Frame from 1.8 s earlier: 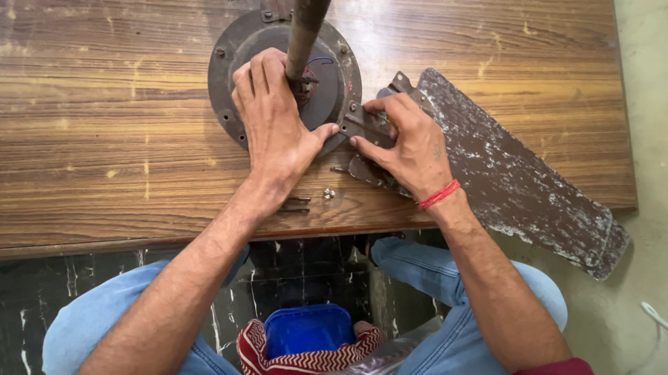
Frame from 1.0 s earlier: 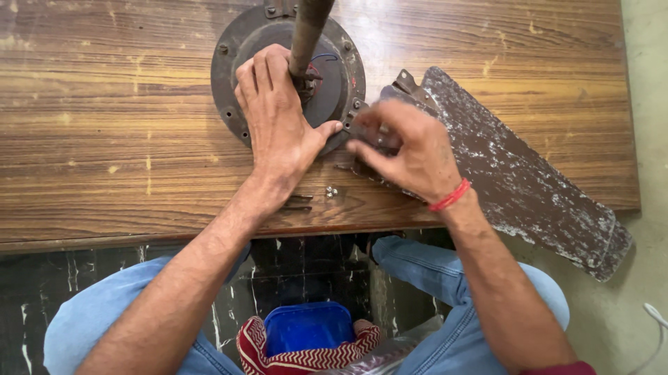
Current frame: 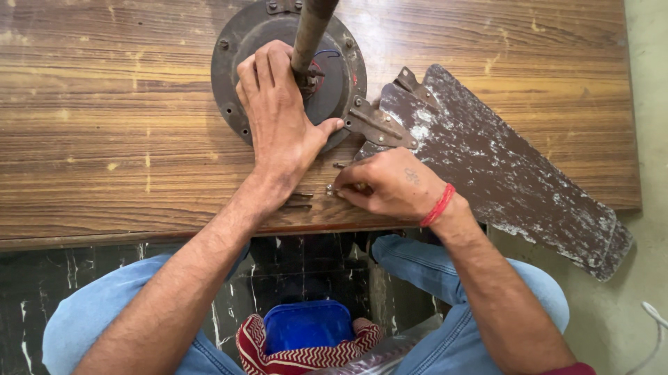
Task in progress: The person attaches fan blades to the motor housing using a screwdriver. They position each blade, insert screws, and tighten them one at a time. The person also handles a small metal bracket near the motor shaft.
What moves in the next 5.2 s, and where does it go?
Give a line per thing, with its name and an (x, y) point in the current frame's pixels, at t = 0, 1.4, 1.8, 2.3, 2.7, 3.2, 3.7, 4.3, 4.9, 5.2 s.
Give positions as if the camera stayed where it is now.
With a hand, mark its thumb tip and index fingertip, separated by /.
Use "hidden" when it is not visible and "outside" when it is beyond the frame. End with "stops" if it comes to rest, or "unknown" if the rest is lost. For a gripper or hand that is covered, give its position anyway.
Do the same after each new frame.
yellow screwdriver: hidden (390, 137) (389, 137) (387, 138) (387, 135) (412, 114) (385, 105) (382, 107) (379, 108) (376, 110)
small silver screw: (331, 189) (351, 120) stops
right hand: (346, 195)/(339, 187) (360, 129)/(357, 115) (357, 129)/(356, 115) (359, 127)/(355, 113) (351, 128)/(364, 117) (417, 97)/(385, 84) (396, 96)/(396, 82) (392, 100)/(391, 92) (388, 100)/(387, 91) (383, 103)/(382, 91)

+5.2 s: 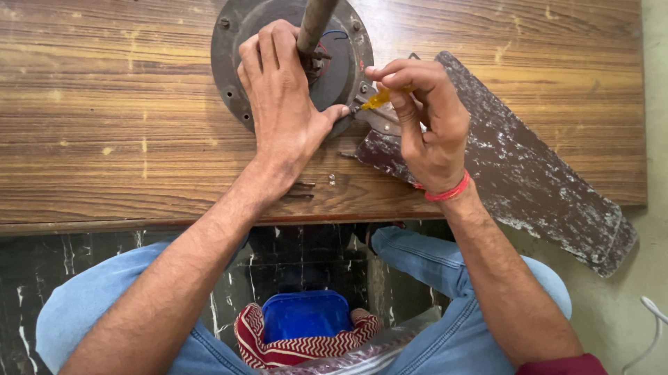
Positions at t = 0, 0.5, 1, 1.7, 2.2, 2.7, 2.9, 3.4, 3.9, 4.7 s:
right hand: (388, 91)/(388, 79) (386, 94)/(384, 81) (373, 112)/(398, 93) (381, 102)/(390, 91) (382, 101)/(395, 93) (377, 104)/(398, 95) (380, 99)/(398, 95) (386, 102)/(400, 98) (387, 102)/(398, 97) (375, 103)/(398, 97)

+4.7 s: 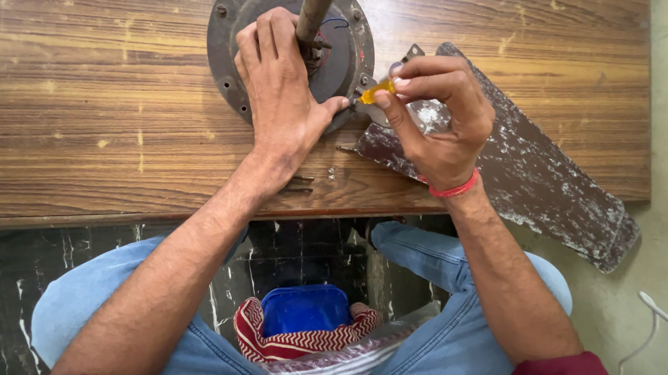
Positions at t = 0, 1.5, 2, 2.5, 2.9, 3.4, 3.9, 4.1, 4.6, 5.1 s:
right hand: (378, 95)/(402, 88) (389, 90)/(400, 88) (391, 92)/(401, 88) (394, 88)/(398, 86) (379, 92)/(396, 82) (378, 92)/(397, 83) (379, 92)/(399, 88) (392, 91)/(403, 89) (382, 88)/(397, 84) (378, 92)/(398, 85)

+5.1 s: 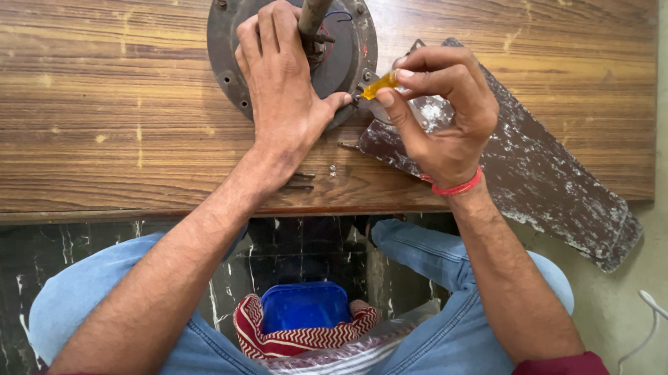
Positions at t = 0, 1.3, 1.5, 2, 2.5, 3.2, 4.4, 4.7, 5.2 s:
right hand: (381, 88)/(402, 82) (396, 83)/(405, 81) (387, 81)/(400, 79) (391, 84)/(404, 83) (392, 86)/(404, 83) (383, 84)/(400, 80) (381, 86)/(400, 83) (393, 88)/(403, 86) (381, 86)/(400, 81)

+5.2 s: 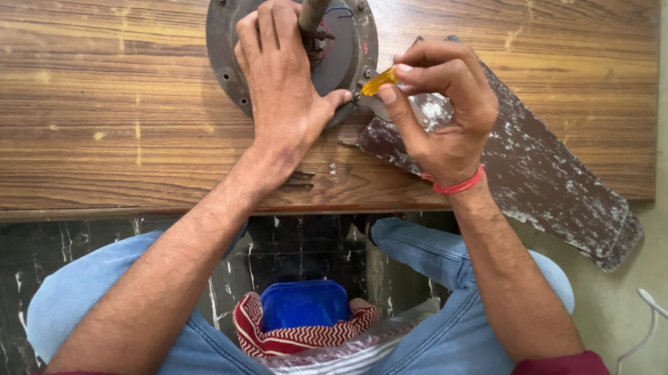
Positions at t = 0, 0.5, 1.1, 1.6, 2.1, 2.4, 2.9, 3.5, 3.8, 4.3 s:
ceiling fan motor housing with downrod: (292, 46) (292, 46) (292, 46) (292, 46) (291, 46) (291, 46) (290, 44) (294, 40) (289, 38) (287, 30)
worn brown fan blade: (501, 169) (501, 169) (501, 169) (501, 169) (501, 169) (501, 169) (501, 169) (522, 165) (543, 131) (561, 5)
yellow screwdriver: (378, 82) (378, 82) (377, 81) (378, 82) (376, 81) (375, 82) (381, 77) (434, 78) (454, 90) (441, 83)
small silver screw: (357, 95) (357, 95) (356, 95) (356, 95) (356, 95) (355, 94) (356, 93) (358, 90) (360, 78) (367, 33)
left hand: (354, 89)/(301, 12) (353, 89)/(300, 12) (354, 88)/(297, 7) (352, 89)/(297, 8) (352, 88)/(296, 7) (347, 88)/(293, 0) (351, 87)/(291, 6) (352, 84)/(304, 12) (351, 73)/(297, 10) (331, 31)/outside
right hand: (383, 84)/(403, 79) (382, 84)/(403, 81) (387, 81)/(403, 79) (380, 85)/(405, 80) (384, 85)/(401, 78) (380, 85)/(399, 80) (397, 72)/(411, 67) (477, 42)/(489, 35) (482, 41)/(486, 29) (419, 61)/(411, 71)

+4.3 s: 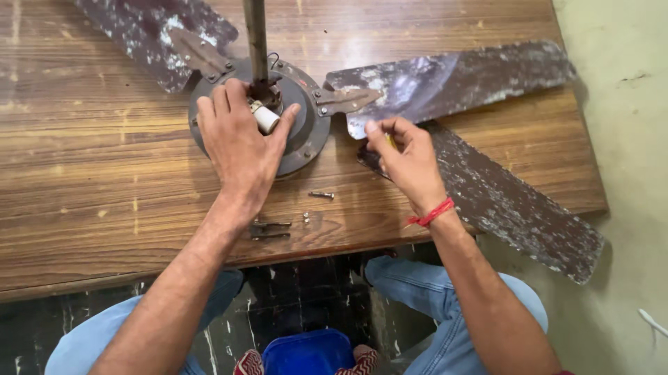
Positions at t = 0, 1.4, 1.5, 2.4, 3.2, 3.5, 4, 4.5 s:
worn brown fan blade: (444, 85) (309, 33) (311, 33) (282, 45) (293, 45) (262, 45) (275, 45) (289, 45)
worn brown fan blade: (491, 198) (465, 192) (466, 194) (434, 210) (416, 240) (410, 239) (395, 234) (397, 224)
yellow screwdriver: (390, 141) (394, 132) (394, 132) hidden hidden (358, 170) (358, 162) (359, 168)
left hand: (295, 112)/(249, 95) (320, 176)/(256, 96) (313, 180)/(261, 99) (322, 170)/(267, 112) (327, 171)/(273, 120) (325, 177)/(276, 124) (309, 157)/(249, 102) (311, 161)/(262, 95)
right hand: (368, 126)/(366, 134) (381, 126)/(378, 114) (371, 139)/(382, 113) (360, 146)/(369, 117) (331, 174)/(335, 143) (330, 175)/(335, 145) stops

